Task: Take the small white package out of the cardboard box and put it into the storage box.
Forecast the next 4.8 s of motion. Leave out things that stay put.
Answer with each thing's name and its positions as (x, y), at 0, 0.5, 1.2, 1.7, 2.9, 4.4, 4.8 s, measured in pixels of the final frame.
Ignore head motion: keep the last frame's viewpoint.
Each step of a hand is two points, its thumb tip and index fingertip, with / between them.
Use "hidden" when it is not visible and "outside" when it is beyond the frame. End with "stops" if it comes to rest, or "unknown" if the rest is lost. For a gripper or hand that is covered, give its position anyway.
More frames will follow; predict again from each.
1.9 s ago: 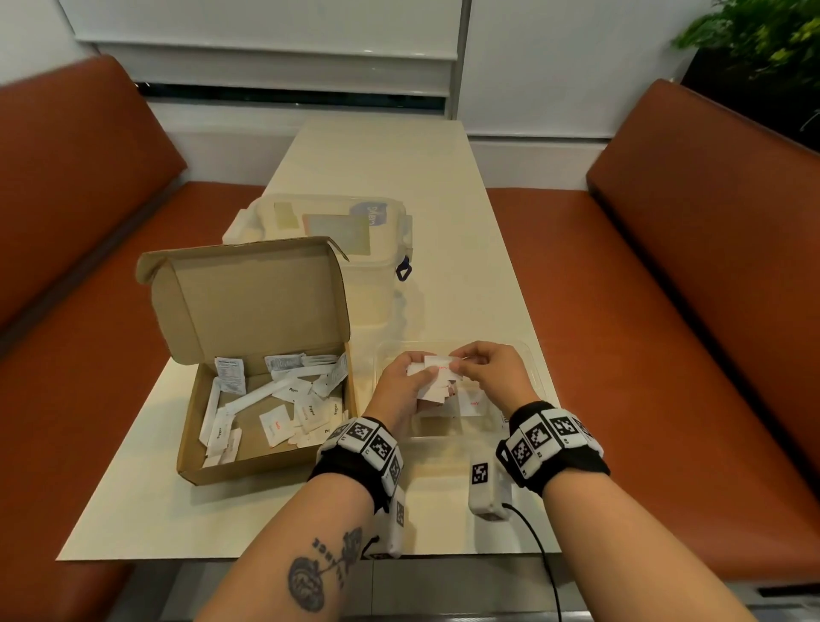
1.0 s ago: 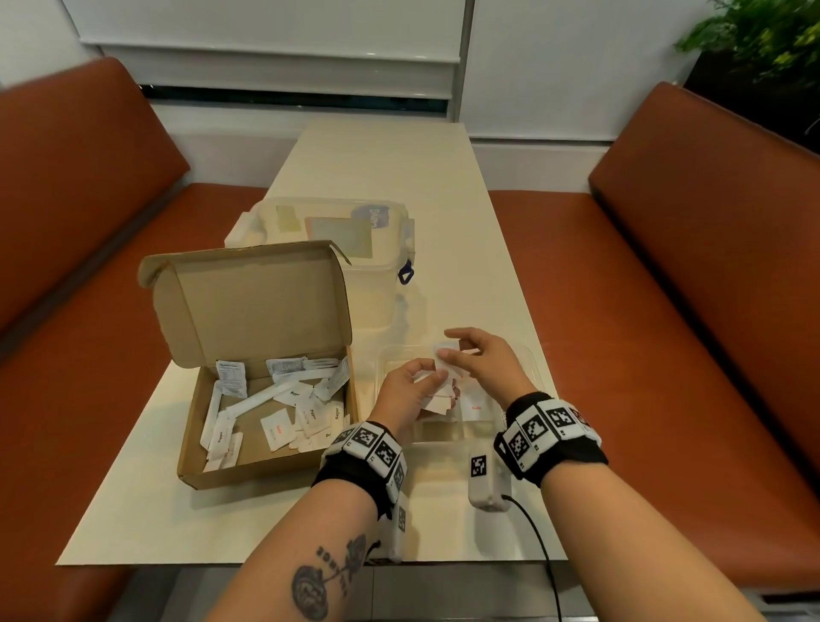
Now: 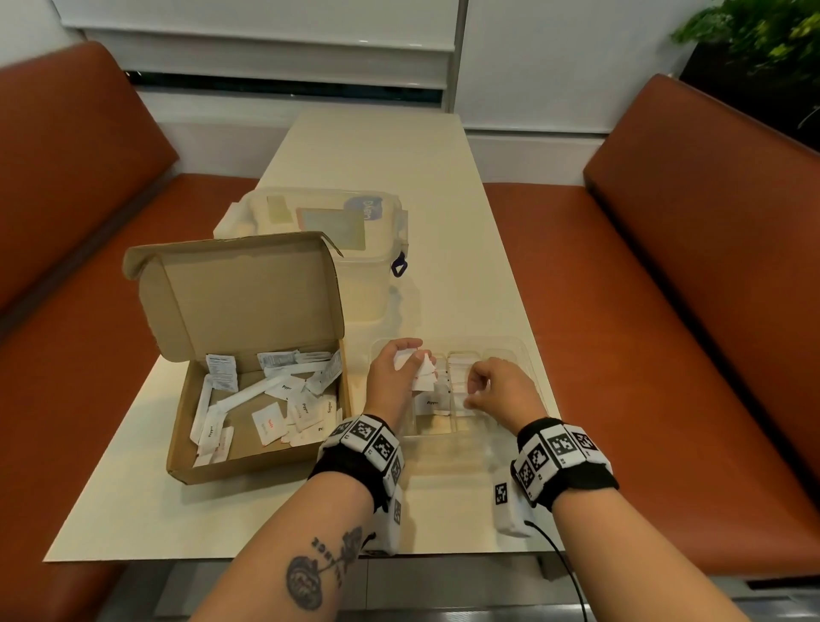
small white packet: hidden hidden hidden (448, 333) (464, 388) stops
left hand: (420, 351)/(424, 343) (406, 340)/(427, 349) (432, 382)/(435, 345) (427, 371)/(435, 348) (425, 351)/(430, 345) stops
right hand: (465, 403)/(473, 395) (468, 404)/(476, 392) (431, 368)/(444, 360) (452, 338)/(452, 340) (465, 378)/(473, 377) (457, 399)/(471, 398) (469, 388)/(475, 385)

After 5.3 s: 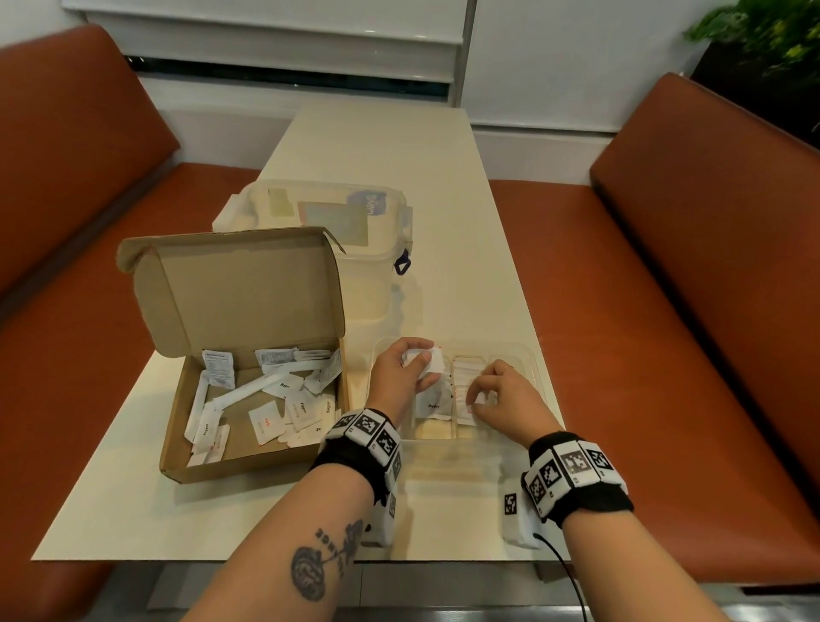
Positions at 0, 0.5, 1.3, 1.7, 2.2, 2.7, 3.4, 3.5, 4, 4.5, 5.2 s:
bunch of small white packets: (429, 360) (434, 364) (431, 366) (426, 363) (436, 375) (425, 360) (426, 362) (426, 362) (428, 363) (437, 367) (437, 372)
small white packet: hidden hidden hidden (449, 346) (452, 359) (463, 367) (466, 394) (466, 395) (465, 391) hidden hidden
left hand: (427, 352)/(433, 347) (430, 347)/(441, 345) (443, 358)/(440, 340) (427, 350)/(433, 343) (449, 357)/(446, 359) (419, 350)/(432, 339) (421, 351)/(434, 339) (421, 351)/(434, 339) (427, 356)/(432, 334) (437, 384)/(446, 350) (447, 357)/(445, 359)
right hand: (473, 408)/(467, 408) (462, 360)/(464, 361) (443, 363)/(452, 358) (461, 346)/(464, 348) (455, 344)/(450, 335) (471, 362)/(469, 356) (476, 417)/(478, 404) (478, 415)/(482, 405) (471, 402)/(478, 395) (450, 369)/(454, 364) (449, 353)/(450, 345)

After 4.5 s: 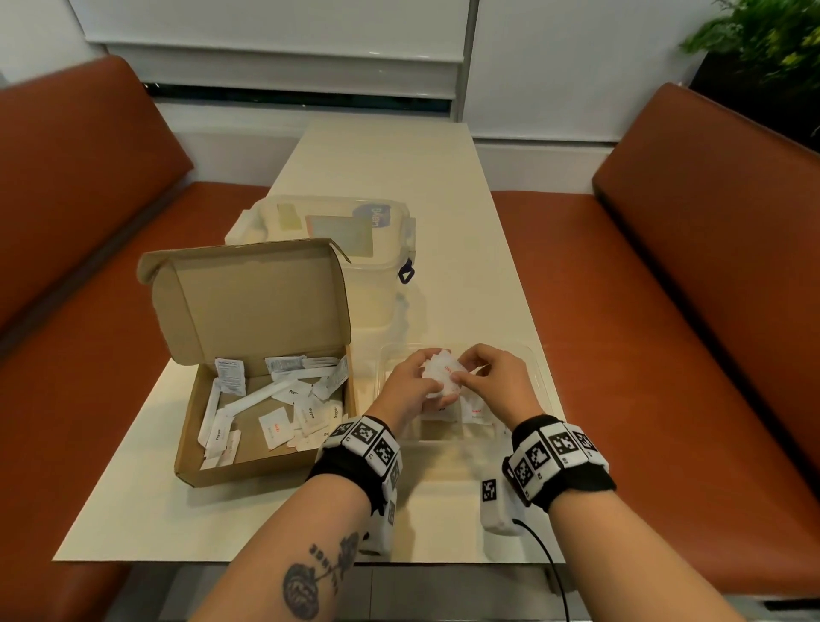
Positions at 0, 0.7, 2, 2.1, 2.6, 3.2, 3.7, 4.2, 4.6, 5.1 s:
bunch of small white packets: (441, 372) (441, 377) (426, 358) (426, 358) (432, 361) (439, 369) (441, 379) (438, 380) (430, 367) (429, 369)
small white packet: hidden (452, 359) (471, 394) (471, 395) (471, 395) hidden hidden hidden hidden hidden
small white packet: hidden hidden hidden hidden hidden hidden (448, 347) (458, 374) (473, 398) (473, 402)
left hand: (441, 389)/(450, 355) (450, 362)/(448, 364) (423, 350)/(427, 346) (424, 351)/(428, 347) (430, 351)/(436, 350) (441, 377)/(448, 355) (445, 358)/(448, 362) (446, 368)/(448, 371) (423, 353)/(432, 349) (423, 354)/(433, 350)
right hand: (454, 374)/(457, 369) (452, 358)/(454, 351) (472, 403)/(479, 401) (473, 410)/(480, 396) (473, 413)/(486, 401) (451, 358)/(457, 363) (456, 348)/(461, 343) (464, 371)/(463, 368) (475, 394)/(486, 394) (473, 410)/(489, 400)

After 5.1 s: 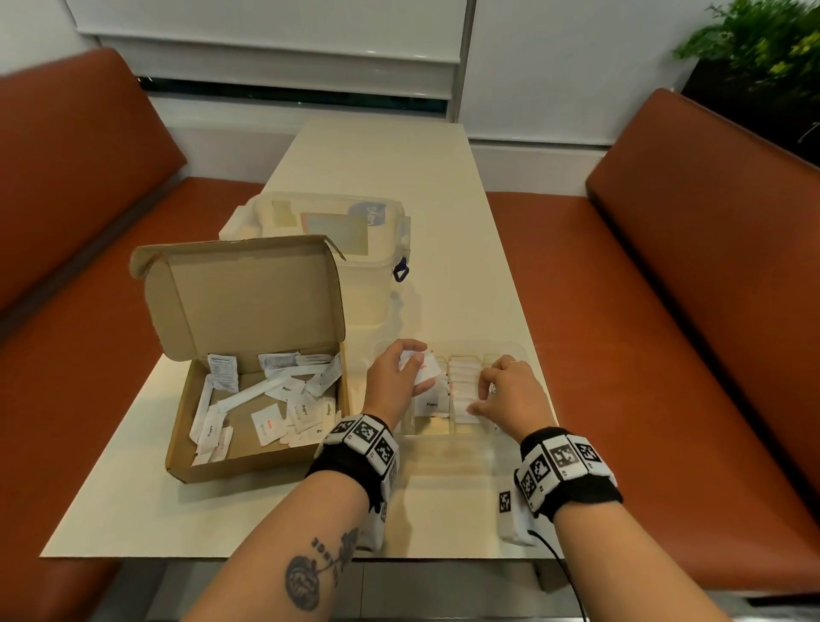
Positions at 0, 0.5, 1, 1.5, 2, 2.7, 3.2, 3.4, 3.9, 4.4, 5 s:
small white packet: hidden hidden hidden (456, 368) (457, 380) (463, 397) hidden hidden hidden hidden hidden
small white packet: hidden hidden hidden hidden hidden hidden hidden hidden (462, 382) (457, 360) (463, 401)
left hand: (417, 352)/(426, 348) (425, 357)/(432, 352) (439, 352)/(437, 338) (431, 350)/(436, 347) (421, 355)/(431, 350) (416, 356)/(428, 347) (433, 358)/(434, 348) (440, 350)/(441, 350) (428, 350)/(431, 344) (445, 361)/(448, 355) (414, 341)/(426, 342)
right hand: (465, 408)/(482, 398) (463, 411)/(476, 404) (446, 362)/(455, 366) (457, 350)/(445, 350) (459, 370)/(461, 370) (469, 413)/(480, 398) (448, 381)/(465, 379) (443, 365)/(449, 363) (472, 375)/(475, 376) (455, 361)/(470, 368) (465, 402)/(461, 401)

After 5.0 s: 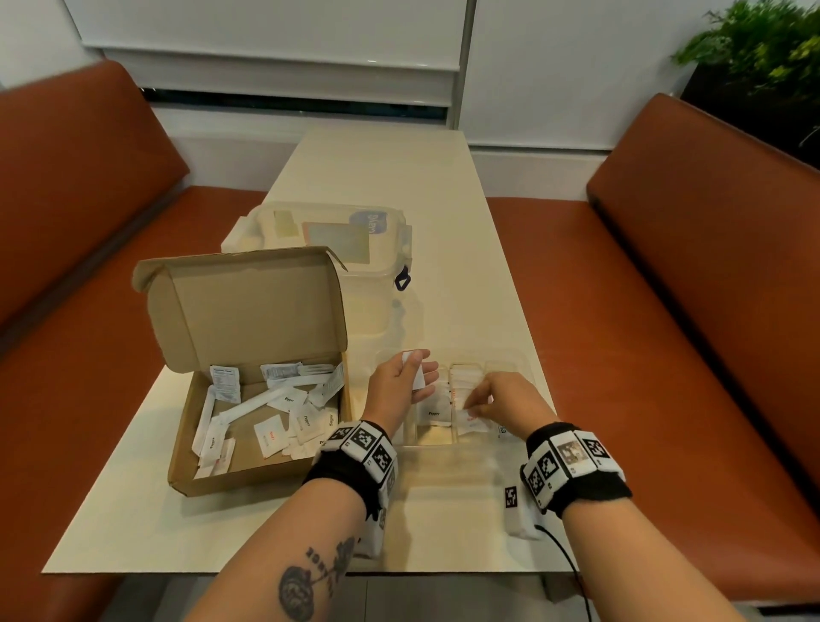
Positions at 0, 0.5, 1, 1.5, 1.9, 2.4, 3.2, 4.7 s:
small white packet: (415, 371) (418, 373) (430, 369) (474, 389) (468, 408) (467, 410) hidden hidden
open brown cardboard box: (255, 381) (255, 381) (255, 381) (255, 381) (255, 381) (255, 381) (269, 369) (282, 370)
left hand: (416, 351)/(429, 352) (417, 351)/(431, 354) (415, 343)/(445, 345) (400, 360)/(401, 335) (374, 387)/(369, 339) (372, 383)/(371, 337) (205, 386)/(186, 374) (214, 405)/(175, 382)
right hand: (468, 411)/(464, 411) (468, 418)/(481, 416) (457, 383)/(471, 391) (479, 385)/(478, 388) (469, 419)/(467, 418) (475, 423)/(480, 420) (280, 430)/(298, 396) (276, 428)/(268, 419)

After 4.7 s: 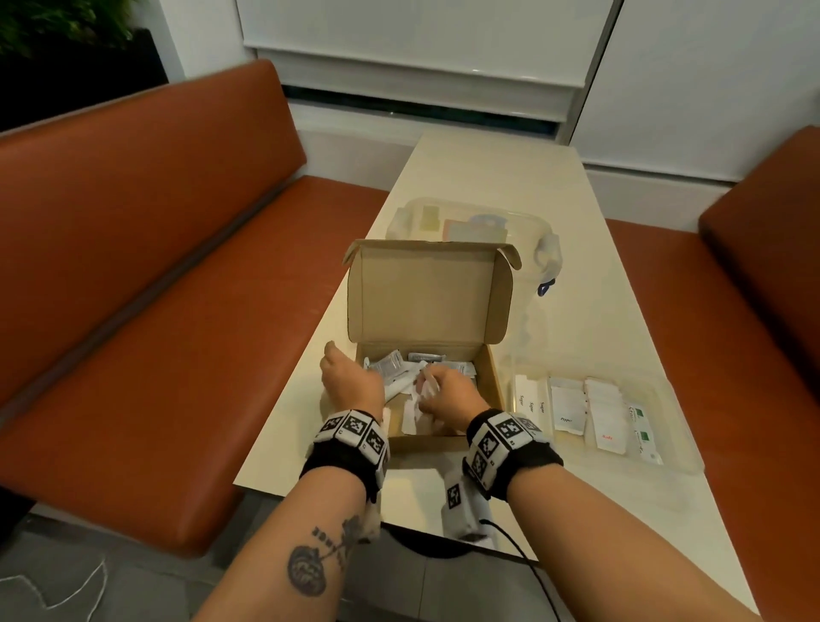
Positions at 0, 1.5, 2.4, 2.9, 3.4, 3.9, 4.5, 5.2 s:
handful of white sachets: (427, 387) (436, 351) (448, 360) (450, 364) (394, 355) (387, 366) (435, 360) (531, 374)
narrow white stick packet: hidden hidden (474, 344) (477, 345) (455, 358) (436, 370) (460, 329) (545, 343)
left hand: (366, 372)/(335, 346) (446, 340)/(453, 339) (444, 354)/(431, 320) (454, 356)/(459, 341) (390, 349)/(395, 334) (384, 361)/(391, 347) (427, 330)/(437, 330) (527, 365)/(546, 363)
right hand: (421, 403)/(415, 393) (434, 365)/(441, 313) (467, 348)/(469, 362) (459, 361)/(461, 363) (436, 396)/(437, 366) (447, 390)/(442, 380) (441, 352)/(450, 338) (565, 346)/(544, 335)

